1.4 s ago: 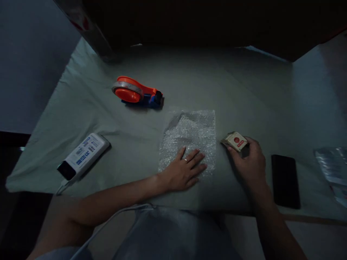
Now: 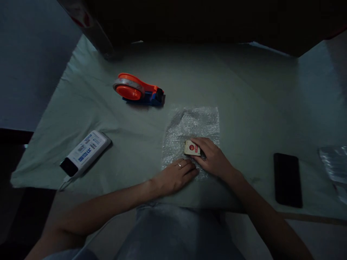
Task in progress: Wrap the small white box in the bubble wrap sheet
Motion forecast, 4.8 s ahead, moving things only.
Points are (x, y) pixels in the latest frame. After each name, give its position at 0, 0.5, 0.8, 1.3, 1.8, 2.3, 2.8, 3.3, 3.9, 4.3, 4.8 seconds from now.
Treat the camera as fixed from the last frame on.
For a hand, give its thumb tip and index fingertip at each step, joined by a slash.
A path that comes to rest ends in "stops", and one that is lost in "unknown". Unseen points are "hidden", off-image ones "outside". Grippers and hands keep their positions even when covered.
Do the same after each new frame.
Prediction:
clear bubble wrap sheet: (191, 140) (192, 139) (192, 136) (192, 132) (191, 130) (192, 132) (190, 130) (192, 131) (200, 129) (200, 132) (200, 133)
left hand: (191, 176)/(198, 171) (180, 173)/(182, 170) (180, 161)/(182, 160) (183, 145)/(179, 148) (183, 145)/(179, 148) (169, 143)/(169, 138) (171, 152)/(169, 157) (180, 148)/(176, 147) (191, 152)/(197, 150) (190, 156)/(197, 152) (191, 155)/(195, 153)
right hand: (193, 153)/(188, 140) (202, 174)/(201, 167) (206, 167)/(203, 162) (205, 144)/(204, 148) (197, 159)/(194, 155) (196, 155)/(191, 149) (195, 154)/(187, 148) (192, 156)/(184, 147) (200, 161)/(193, 153) (212, 155)/(204, 149) (212, 149)/(218, 138)

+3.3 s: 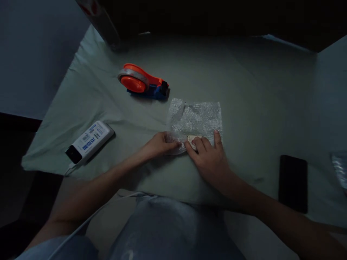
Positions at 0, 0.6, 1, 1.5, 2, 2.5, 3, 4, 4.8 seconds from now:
small white box with red logo: (192, 141) (197, 138) (199, 144) (199, 143) (199, 142) (198, 143) (198, 144) (197, 134) (194, 148)
clear bubble wrap sheet: (195, 126) (203, 125) (203, 128) (203, 129) (195, 125) (193, 124) (194, 125) (196, 124) (193, 138)
left hand: (181, 143)/(178, 142) (192, 147)/(199, 146) (191, 152)/(199, 148) (192, 151)/(197, 149) (193, 152)/(200, 149) (192, 152)/(194, 147) (187, 153)/(196, 147) (192, 127)/(202, 120) (188, 148)/(195, 137)
right hand: (194, 152)/(186, 143) (202, 157)/(195, 149) (214, 152)/(206, 145) (215, 146)/(222, 136) (198, 143)/(200, 135) (203, 142)/(194, 135) (203, 150)/(198, 146) (199, 139)/(195, 127) (194, 157)/(192, 139)

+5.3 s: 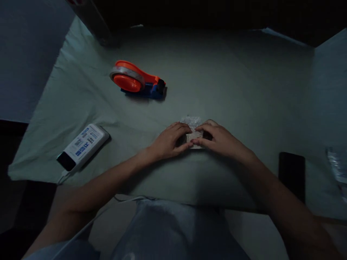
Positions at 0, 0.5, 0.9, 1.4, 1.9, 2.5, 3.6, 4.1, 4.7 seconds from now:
small white box with red logo: (195, 139) (194, 131) (194, 125) (192, 115) (195, 112) (194, 136) (194, 159) (190, 163) (187, 162)
clear bubble wrap sheet: (193, 132) (194, 130) (194, 125) (192, 114) (195, 112) (195, 133) (194, 160) (190, 165) (188, 165)
left hand: (194, 145)/(194, 133) (190, 135)/(192, 124) (190, 133)/(191, 118) (193, 128)/(196, 105) (195, 116)/(191, 107) (197, 137)/(191, 122) (197, 160)/(201, 143) (194, 173)/(201, 147) (189, 168)/(198, 160)
right hand: (193, 141)/(194, 132) (197, 138)/(193, 128) (196, 128)/(195, 116) (197, 106)/(193, 107) (207, 103)/(200, 102) (202, 131)/(203, 131) (206, 156)/(197, 152) (201, 158)/(196, 160) (198, 155)/(195, 157)

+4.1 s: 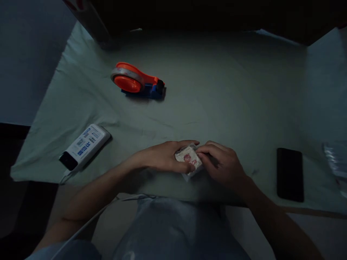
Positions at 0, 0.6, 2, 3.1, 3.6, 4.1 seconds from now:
small white box with red logo: (189, 160) (187, 159) (197, 150) stops
clear bubble wrap sheet: (189, 161) (187, 161) (198, 134) (196, 135) (198, 135) (193, 134)
left hand: (193, 168)/(199, 144) (188, 163)/(197, 156) (199, 160)/(201, 139) (179, 124)/(184, 111) (184, 131)/(192, 127) (186, 126)/(191, 114)
right hand: (200, 153)/(195, 156) (197, 151)/(194, 153) (204, 122)/(210, 108) (215, 123)/(209, 118) (208, 131)/(201, 123) (197, 129)/(194, 117)

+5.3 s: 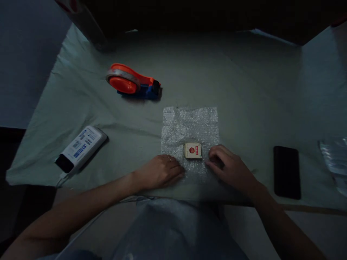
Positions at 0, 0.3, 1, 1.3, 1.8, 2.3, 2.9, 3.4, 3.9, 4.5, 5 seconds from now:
small white box with red logo: (193, 151) (195, 150) (239, 144) (239, 144) (238, 143) (195, 154) (191, 155) (193, 155) (193, 154) stops
left hand: (183, 175)/(184, 173) (190, 183)/(201, 175) (192, 195)/(201, 179) (191, 166)/(195, 146) (192, 177)/(196, 150) (193, 180)/(188, 142) (178, 184)/(185, 174) (179, 168)/(181, 167) (179, 158)/(177, 162) (174, 153)/(173, 156) (172, 156)/(169, 142)
right hand: (207, 163)/(206, 158) (198, 154)/(196, 143) (205, 167)/(201, 149) (199, 169)/(201, 149) (232, 149)/(246, 133) (195, 160)/(189, 144) (194, 160)/(188, 146) (213, 170)/(211, 171) (213, 154)/(213, 153) (194, 168)/(186, 158) (195, 168)/(186, 159)

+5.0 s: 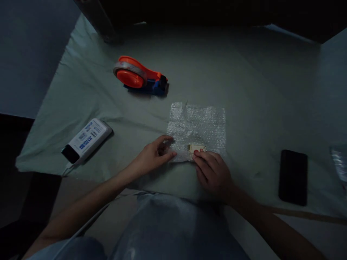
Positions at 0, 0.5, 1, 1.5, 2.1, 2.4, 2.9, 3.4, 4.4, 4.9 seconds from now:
clear bubble wrap sheet: (197, 134) (197, 133) (197, 133) (199, 133) (206, 131) (206, 132) (208, 134) (208, 134) (200, 130) (198, 132)
left hand: (176, 154)/(173, 140) (177, 152)/(174, 155) (177, 152)/(174, 148) (180, 149)/(181, 139) (192, 159)/(197, 157) (197, 164)/(202, 161) (196, 163)/(204, 160) (196, 162)/(208, 159) (196, 162)/(199, 157) (197, 162)/(199, 150)
right hand: (198, 167)/(190, 157) (196, 163)/(191, 158) (195, 156)/(193, 157) (195, 161)/(190, 157) (199, 159)/(196, 152) (213, 163)/(206, 155) (222, 158)/(229, 150) (219, 158)/(221, 163) (204, 160)/(198, 152) (195, 165)/(197, 145)

